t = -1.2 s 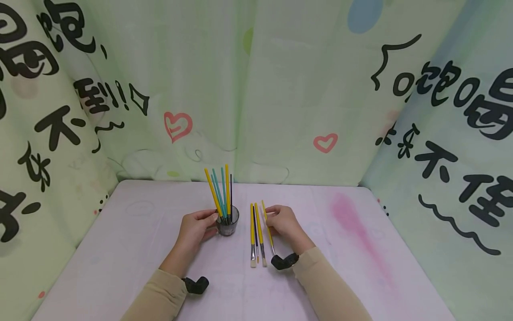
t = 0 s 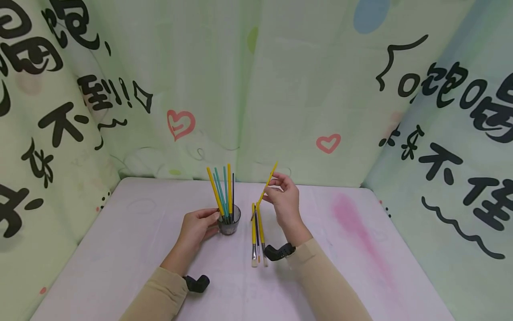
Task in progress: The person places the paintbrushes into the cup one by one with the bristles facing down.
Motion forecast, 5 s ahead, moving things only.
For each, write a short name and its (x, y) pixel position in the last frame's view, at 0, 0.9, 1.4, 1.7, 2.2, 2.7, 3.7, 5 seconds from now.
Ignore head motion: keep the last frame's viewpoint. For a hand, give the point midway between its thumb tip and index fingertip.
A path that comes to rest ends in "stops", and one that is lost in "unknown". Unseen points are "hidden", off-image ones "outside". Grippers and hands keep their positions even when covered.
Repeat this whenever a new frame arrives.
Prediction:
thin yellow paintbrush: (265, 191) (245, 190) (239, 195) stops
right hand: (274, 181) (255, 181) (248, 187) (246, 189) (251, 193) (261, 197) (270, 210) (270, 218)

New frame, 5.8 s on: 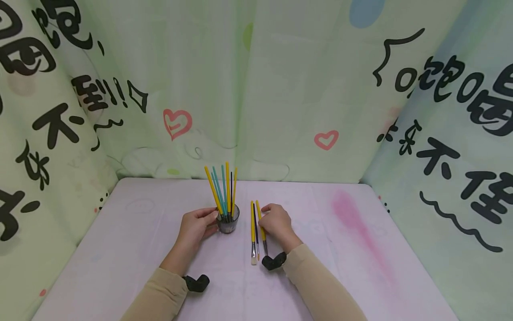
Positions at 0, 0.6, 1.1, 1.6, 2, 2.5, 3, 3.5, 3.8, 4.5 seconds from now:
yellow flat paintbrush: (263, 232) (263, 230) (266, 223) (264, 209) (263, 194) (255, 184) (244, 187) (240, 190) (238, 193) (236, 194)
right hand: (269, 216) (269, 216) (271, 210) (272, 194) (273, 182) (267, 174) (254, 178) (249, 183) (246, 185) (250, 192)

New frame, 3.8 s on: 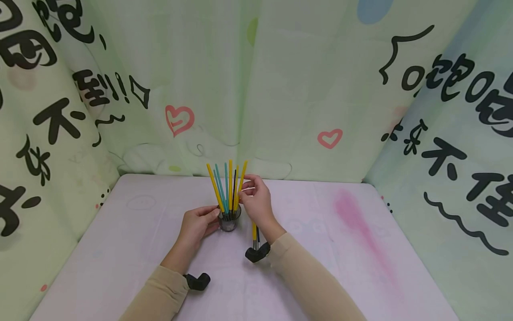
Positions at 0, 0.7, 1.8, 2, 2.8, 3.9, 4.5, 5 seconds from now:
thin dark purple paintbrush: (258, 233) (258, 233) (258, 233) (258, 233) (260, 230) (263, 224) (263, 214) (258, 201)
right hand: (248, 183) (252, 190) (267, 201) (267, 205) (266, 214) (267, 211) (271, 198) (268, 185)

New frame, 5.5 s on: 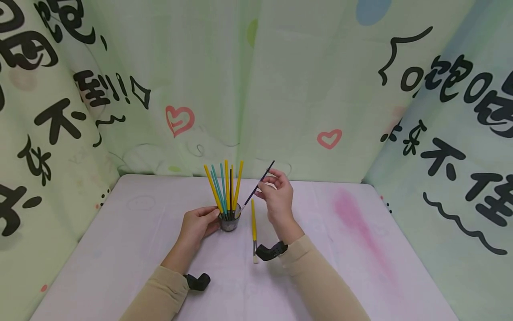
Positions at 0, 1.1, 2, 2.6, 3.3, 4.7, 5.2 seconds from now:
thin dark purple paintbrush: (256, 187) (242, 195) stops
wide yellow flat paintbrush: (254, 231) (254, 231) (254, 231) (254, 231) (254, 231) (259, 227) (262, 217)
right hand: (269, 177) (252, 185) (256, 191) (262, 200) (260, 210) (264, 208) (271, 196)

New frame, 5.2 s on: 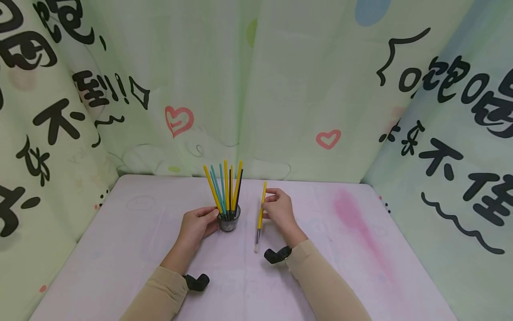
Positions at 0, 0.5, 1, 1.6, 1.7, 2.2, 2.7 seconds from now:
wide yellow flat paintbrush: (261, 217) (263, 200) (258, 189) (249, 191) (247, 192) (244, 194) (242, 193)
right hand: (270, 196) (278, 182) (277, 173) (261, 177) (259, 178) (254, 182) (251, 190)

